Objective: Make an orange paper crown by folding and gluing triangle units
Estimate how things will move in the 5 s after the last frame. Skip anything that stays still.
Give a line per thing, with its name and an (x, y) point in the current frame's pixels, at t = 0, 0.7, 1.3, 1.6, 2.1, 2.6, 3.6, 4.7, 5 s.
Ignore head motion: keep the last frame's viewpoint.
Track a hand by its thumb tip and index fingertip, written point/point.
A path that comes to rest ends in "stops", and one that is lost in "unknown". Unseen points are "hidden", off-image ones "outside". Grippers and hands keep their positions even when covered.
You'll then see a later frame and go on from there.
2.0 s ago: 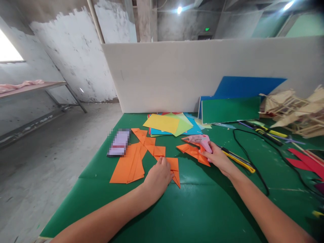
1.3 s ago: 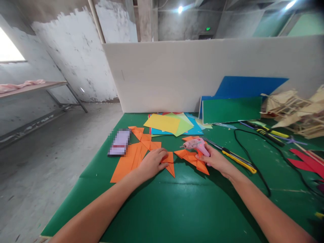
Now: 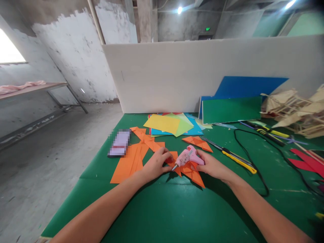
pink hot glue gun: (189, 156) (200, 142) (201, 145) stops
right hand: (196, 168)/(189, 154) (201, 152)/(204, 147) (188, 165)/(185, 162) (187, 169)/(180, 163) (187, 171)/(180, 165) (186, 172)/(180, 166) (186, 173)/(181, 168) (186, 169)/(180, 168) (186, 169)/(179, 167)

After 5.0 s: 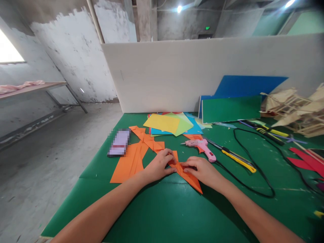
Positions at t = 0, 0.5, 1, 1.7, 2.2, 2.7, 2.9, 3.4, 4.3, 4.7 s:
right hand: (185, 169)/(179, 167) (185, 168)/(179, 167) (185, 168)/(178, 167) (185, 169)/(178, 167) (185, 169)/(178, 167) (184, 169)/(178, 168) (184, 169)/(178, 167) (183, 169)/(178, 168) (183, 169)/(178, 171) (183, 169)/(180, 174)

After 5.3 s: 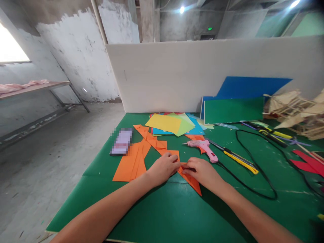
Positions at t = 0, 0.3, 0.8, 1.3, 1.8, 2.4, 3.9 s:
pink hot glue gun: (202, 145) (202, 145) (202, 145) (202, 145) (202, 145) (198, 143) (193, 153)
left hand: (179, 167)/(176, 169) (178, 168)/(176, 169) (179, 167)/(177, 169) (179, 167)/(180, 161) (178, 168)/(178, 163) (177, 169)/(173, 165) (177, 169)/(173, 165)
right hand: (184, 169)/(184, 174) (189, 174)/(191, 179) (191, 155)/(184, 150) (195, 159)/(196, 162) (205, 152)/(210, 151) (206, 153)/(203, 147) (201, 155)/(202, 154)

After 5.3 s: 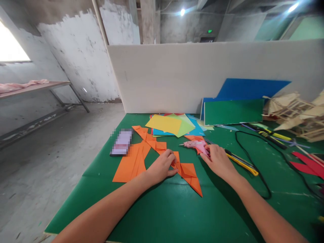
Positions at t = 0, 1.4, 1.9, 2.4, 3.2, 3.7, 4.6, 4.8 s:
folded orange paper triangle: (196, 138) (196, 138) (196, 138) (196, 138) (196, 138) (196, 138) (194, 139) (206, 137)
left hand: (177, 170)/(175, 166) (181, 169)/(180, 170) (179, 174)/(176, 174) (183, 172)/(179, 175) (185, 171)/(186, 172) (187, 177)/(185, 172) (188, 184)/(182, 172) (187, 183)/(181, 173)
right hand: (202, 152)/(206, 151) (185, 170)/(184, 174) (184, 172)/(183, 176) (192, 159)/(190, 163) (206, 151)/(206, 143) (214, 147)/(213, 140) (206, 147)/(208, 137) (217, 144)/(218, 134)

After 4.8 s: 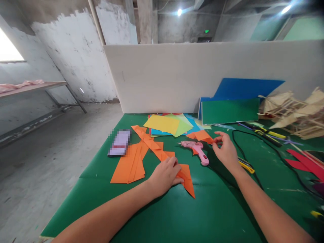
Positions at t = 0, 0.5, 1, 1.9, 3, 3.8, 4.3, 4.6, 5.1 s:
chain of orange paper triangles: (153, 145) (152, 147) (153, 147) (152, 147) (159, 139) (150, 137) (152, 141) stops
folded orange paper triangle: (186, 178) (186, 177) (187, 179) (184, 176) (183, 168) (173, 162) stops
folded orange paper triangle: (201, 136) (203, 138) (207, 137) (198, 145) (205, 140) (198, 155) (192, 164) (193, 168) (193, 170)
left hand: (185, 182)/(179, 172) (184, 182)/(180, 166) (184, 183)/(177, 169) (176, 167)/(177, 172) (174, 160)/(173, 155) (163, 153)/(169, 154) (166, 158)/(167, 162) (166, 160)/(167, 162) (162, 156)/(169, 153)
right hand: (214, 143)/(215, 133) (213, 144)/(212, 145) (215, 142)/(215, 143) (204, 152)/(203, 137) (208, 148)/(210, 134) (204, 163)/(192, 155) (190, 164)/(197, 171) (189, 167)/(198, 173) (190, 168)/(198, 175)

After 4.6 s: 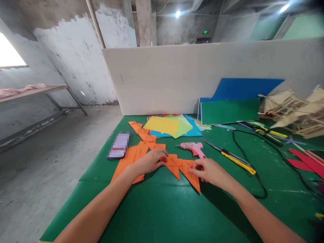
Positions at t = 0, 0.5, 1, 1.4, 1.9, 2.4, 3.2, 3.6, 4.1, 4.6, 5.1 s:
folded orange paper triangle: (190, 171) (191, 173) (191, 173) (191, 174) (192, 172) (191, 171) (193, 171) (191, 175) (188, 180) stops
left hand: (165, 162)/(167, 164) (161, 158)/(168, 155) (164, 158)/(168, 162) (160, 159)/(168, 164) (169, 163)/(171, 160) (169, 164)/(173, 161) (169, 162)/(172, 163) (167, 162)/(170, 166) (178, 179)/(173, 167) stops
right hand: (188, 169)/(197, 175) (190, 170)/(197, 176) (190, 171)/(198, 176) (189, 170)/(197, 176) (191, 169)/(199, 175) (192, 169)/(201, 175) (194, 168)/(203, 174) (190, 172)/(196, 174) (186, 177)/(181, 169) stops

